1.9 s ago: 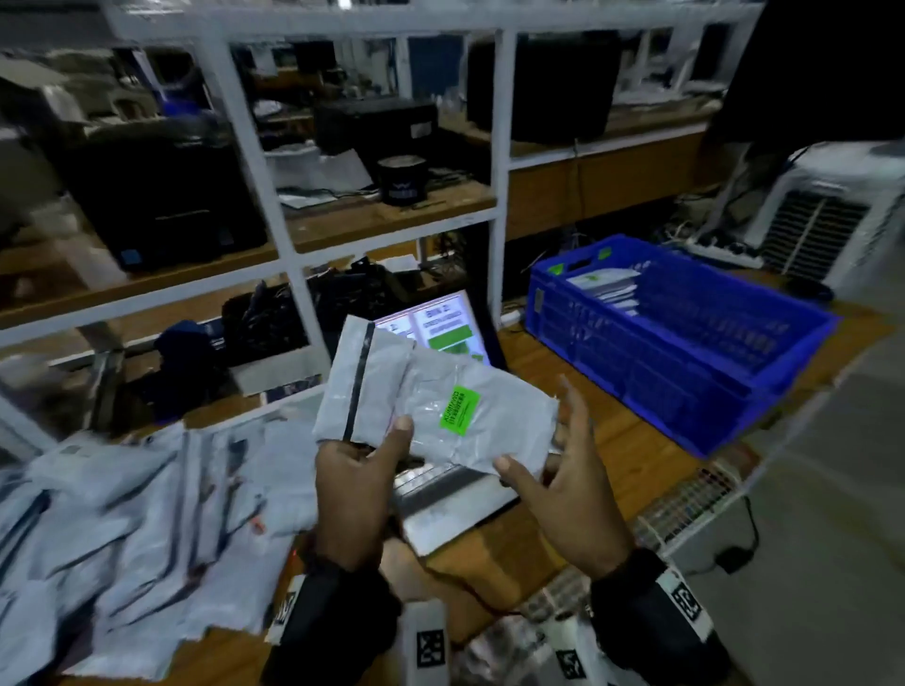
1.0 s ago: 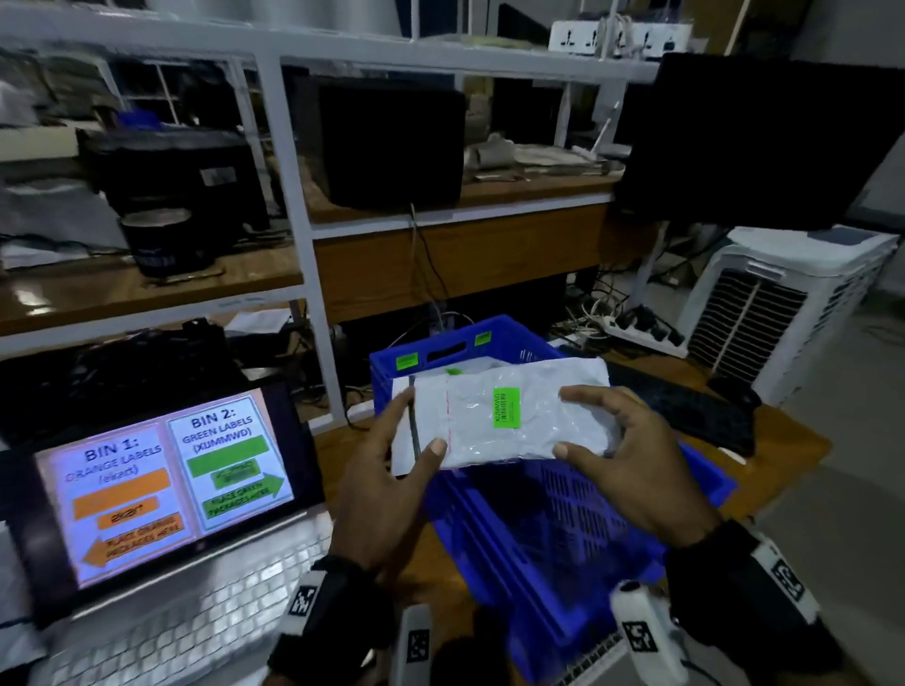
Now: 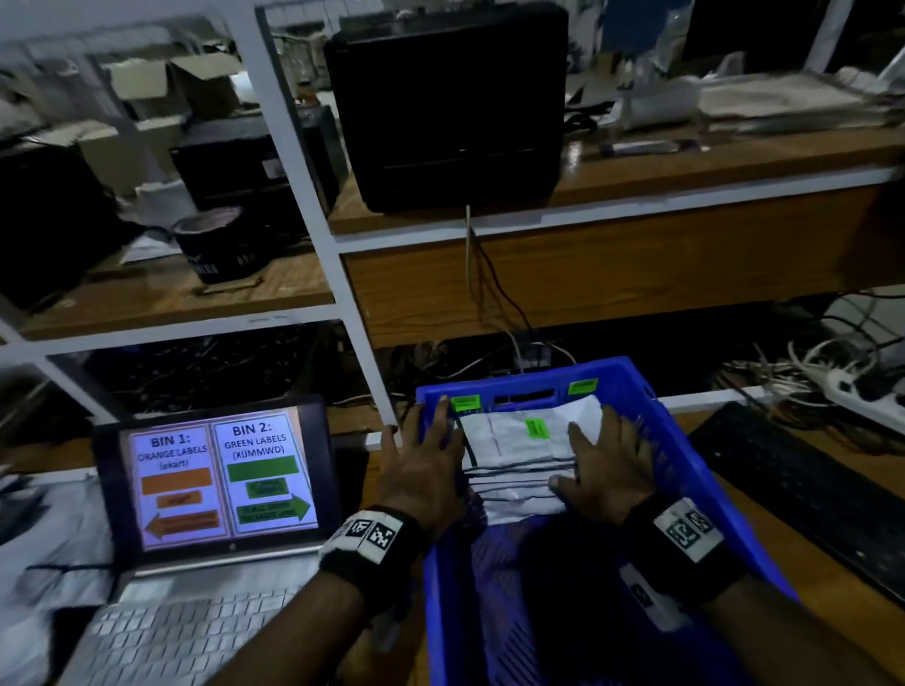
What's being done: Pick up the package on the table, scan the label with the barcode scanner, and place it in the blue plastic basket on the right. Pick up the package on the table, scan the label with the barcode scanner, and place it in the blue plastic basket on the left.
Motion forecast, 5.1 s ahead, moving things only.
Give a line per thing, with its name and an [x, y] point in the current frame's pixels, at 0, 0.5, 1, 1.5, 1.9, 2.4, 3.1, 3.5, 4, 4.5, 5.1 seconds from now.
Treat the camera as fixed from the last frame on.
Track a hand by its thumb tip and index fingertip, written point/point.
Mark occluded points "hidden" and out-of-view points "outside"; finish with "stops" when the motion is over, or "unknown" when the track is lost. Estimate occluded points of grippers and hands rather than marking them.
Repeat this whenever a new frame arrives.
white mailer with green label and black stripe: [529, 433] [532, 436] [532, 438] [532, 438] [533, 436] [575, 422] stops
white mailer with orange label: hidden hidden hidden hidden hidden hidden [124, 587] [124, 587] [105, 538] [109, 543] [69, 554]
left hand: [470, 489]/[460, 421] [482, 491]/[474, 416] [480, 492]/[464, 418] [472, 466]/[465, 434] [475, 480]/[466, 451] [116, 644]/[124, 600] outside outside outside outside outside
right hand: [543, 471]/[572, 418] [517, 475]/[523, 417] [508, 476]/[515, 424] [506, 473]/[515, 424] [515, 477]/[519, 425] [300, 596]/[336, 480] outside outside outside outside outside

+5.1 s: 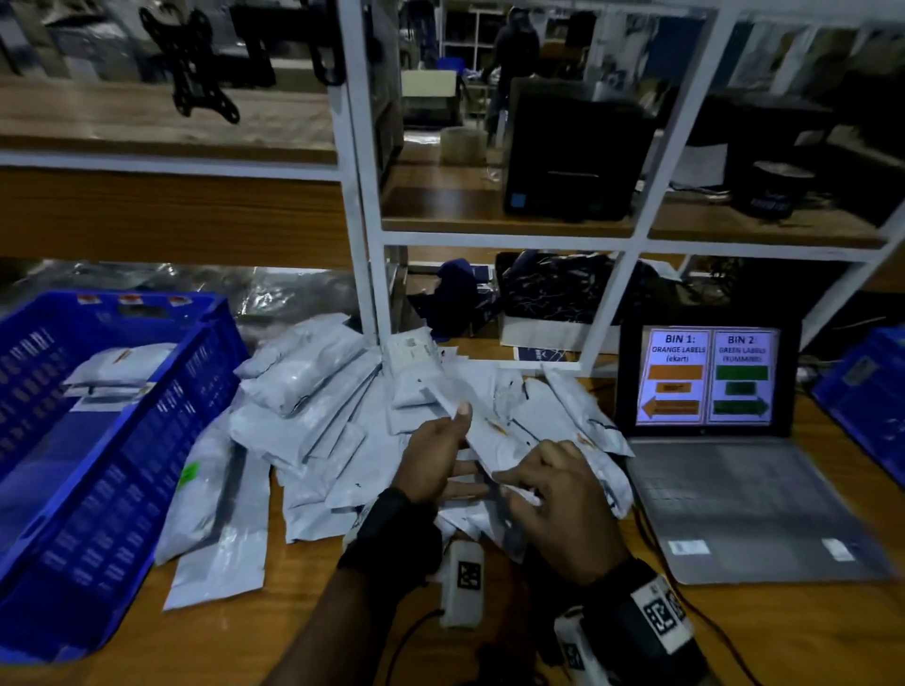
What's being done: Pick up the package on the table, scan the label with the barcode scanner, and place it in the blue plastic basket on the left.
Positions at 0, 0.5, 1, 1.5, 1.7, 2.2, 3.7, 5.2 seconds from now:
white mailer with orange label: [484, 431] [499, 414] [530, 426] [499, 399] [502, 387] [489, 392] [510, 403] [288, 370]
black barcode scanner: [597, 541] [597, 541] [597, 541] [594, 530] [594, 531] [599, 512] [588, 466] [571, 514]
left hand: [471, 405]/[487, 428] [496, 419]/[500, 408] [512, 424]/[497, 400] [503, 412]/[483, 397] [507, 405]/[492, 382] [491, 414]/[473, 394] [510, 422]/[491, 404] [204, 372]/[189, 341]
right hand: [506, 488]/[497, 483] [567, 449]/[584, 430] [620, 445]/[646, 407] [601, 520]/[608, 516] [604, 533]/[610, 515] [598, 516]/[605, 527] [596, 455]/[595, 493] [317, 391]/[338, 333]

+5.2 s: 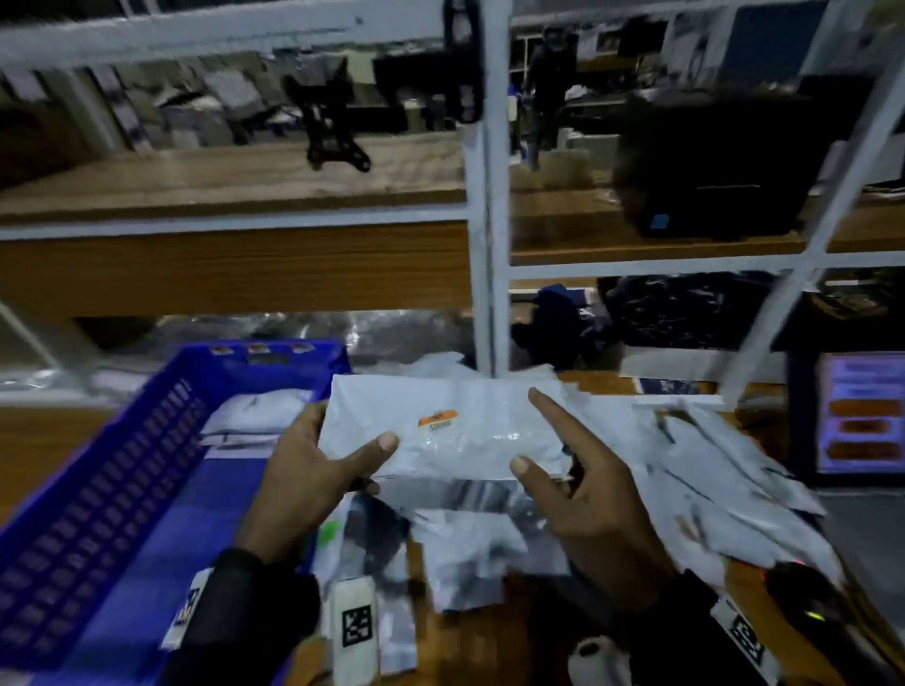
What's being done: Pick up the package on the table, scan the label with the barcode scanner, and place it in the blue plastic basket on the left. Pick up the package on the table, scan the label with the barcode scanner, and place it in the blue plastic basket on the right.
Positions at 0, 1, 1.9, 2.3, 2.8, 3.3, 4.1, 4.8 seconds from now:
white mailer with orange label: [445, 426] [257, 392] [252, 398] [258, 405] stops
bulky white mailer with green label: [547, 408] [547, 408] [547, 408] [547, 408] [547, 408] [549, 409] [616, 428] [664, 513]
left hand: [381, 437]/[355, 401] [233, 400]/[223, 390] [254, 423]/[272, 385] [225, 368]/[242, 333] [317, 346]/[329, 330] [490, 427]/[482, 412] [552, 428]/[519, 403] [644, 458]/[641, 449]
right hand: [509, 460]/[524, 391] [303, 417]/[304, 369] [299, 408]/[300, 399] [274, 387]/[296, 385] [387, 399]/[401, 403] [551, 439]/[575, 405] [697, 437]/[671, 436] [811, 593]/[811, 596]

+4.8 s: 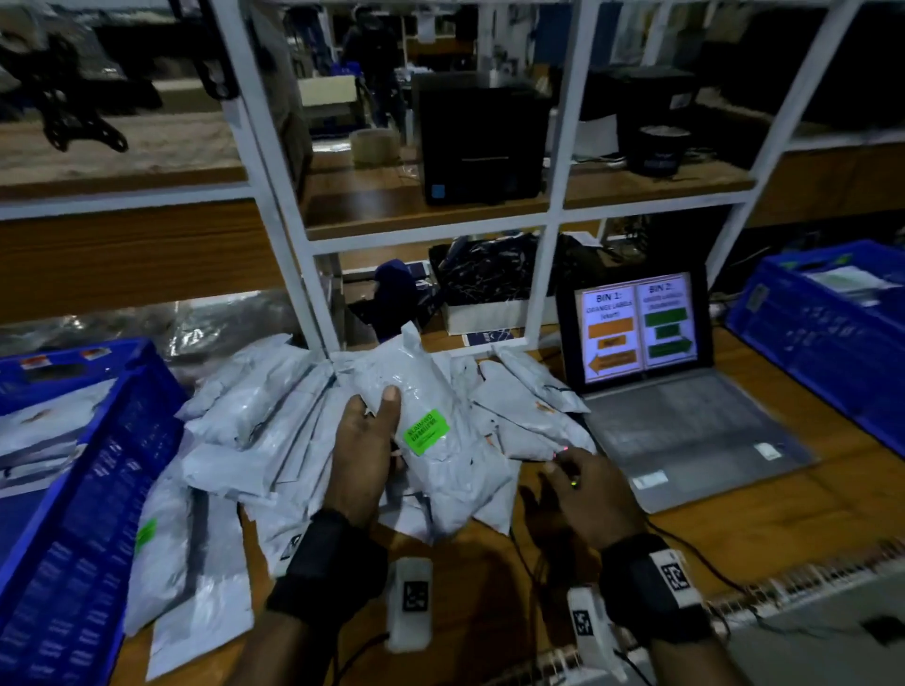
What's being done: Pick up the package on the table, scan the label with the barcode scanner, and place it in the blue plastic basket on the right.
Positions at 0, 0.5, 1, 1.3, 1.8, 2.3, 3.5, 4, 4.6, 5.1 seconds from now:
bulky white mailer with green label: [428, 429] [572, 413] [651, 402] [592, 422] [566, 429] [564, 432] [581, 435] [580, 435] [550, 448] [556, 424]
black barcode scanner: hidden hidden hidden [725, 413] [694, 457] [691, 456] [693, 462] [704, 465] [687, 446] [613, 489]
left hand: [394, 385]/[402, 381] [554, 345]/[579, 339] [646, 338]/[685, 337] [611, 354]/[545, 368] [564, 378]/[510, 383] [557, 380]/[506, 384] [601, 381]/[496, 386] [584, 379]/[505, 386] [528, 403]/[494, 418] [540, 362]/[505, 368]
right hand: [544, 463]/[551, 466] [585, 497]/[581, 495] [660, 439]/[674, 454] [721, 410]/[720, 445] [689, 450]/[700, 485] [686, 449]/[702, 482] [688, 454]/[710, 488] [695, 456]/[729, 494] [682, 477]/[688, 478] [606, 494]/[592, 487]

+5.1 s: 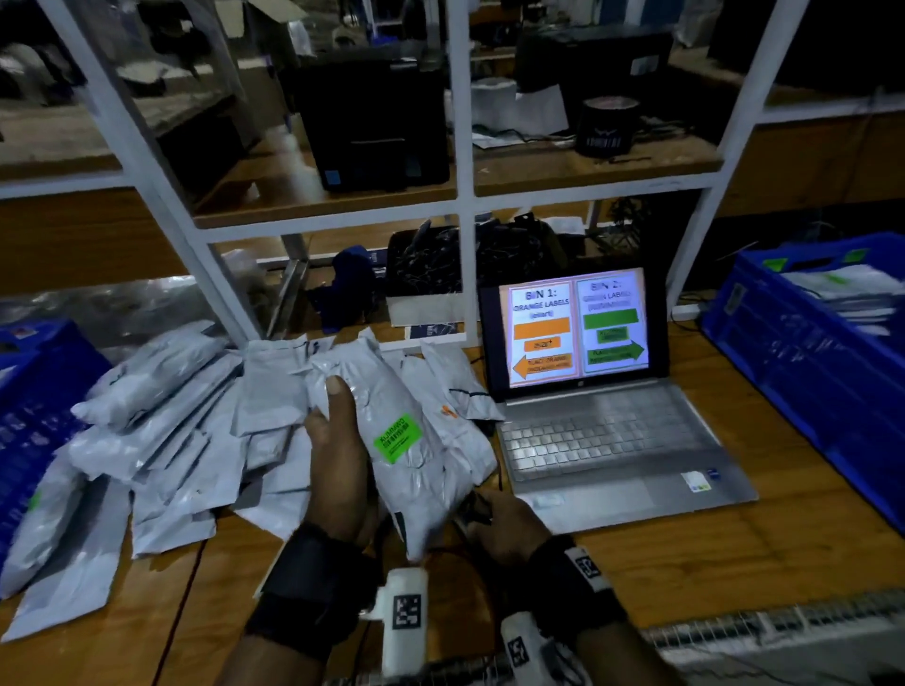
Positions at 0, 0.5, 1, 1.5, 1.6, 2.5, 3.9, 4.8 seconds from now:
bulky white mailer with green label: [399, 438] [524, 423] [695, 349] [788, 324] [810, 327] outside [902, 360] [902, 360]
left hand: [338, 375]/[347, 374] [493, 359]/[510, 365] [646, 356]/[632, 350] [752, 363]/[727, 354] [767, 342]/[728, 330] [867, 311]/[828, 289] [833, 321]/[805, 282] [838, 441]/[827, 417]
right hand: [460, 517]/[457, 506] [583, 439]/[572, 421] [720, 396]/[738, 376] [824, 363]/[833, 343] [862, 358]/[869, 334] outside [897, 325]/[897, 314] outside

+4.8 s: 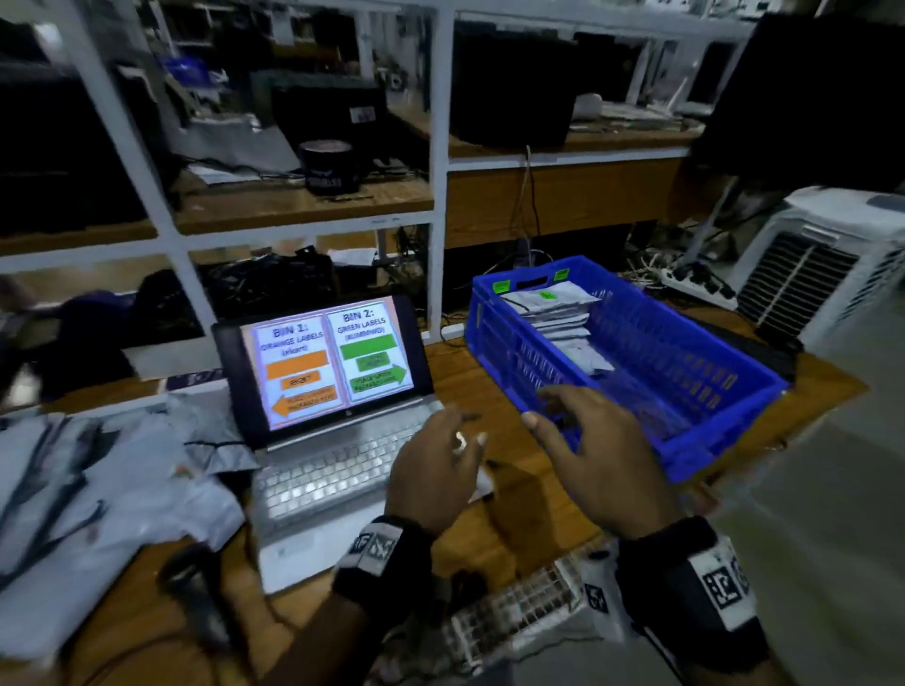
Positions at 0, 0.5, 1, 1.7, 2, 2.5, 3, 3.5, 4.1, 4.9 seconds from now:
black barcode scanner: [202, 594] [202, 594] [202, 594] [202, 594] [202, 594] [202, 594] [202, 594] [162, 584] outside outside
left hand: [482, 437]/[482, 417] [85, 679]/[95, 641] outside outside outside outside outside outside outside outside
right hand: [530, 413]/[537, 395] [182, 677]/[220, 631] outside outside outside [6, 431]/outside [165, 485]/[188, 507] [151, 577]/[164, 598] outside outside

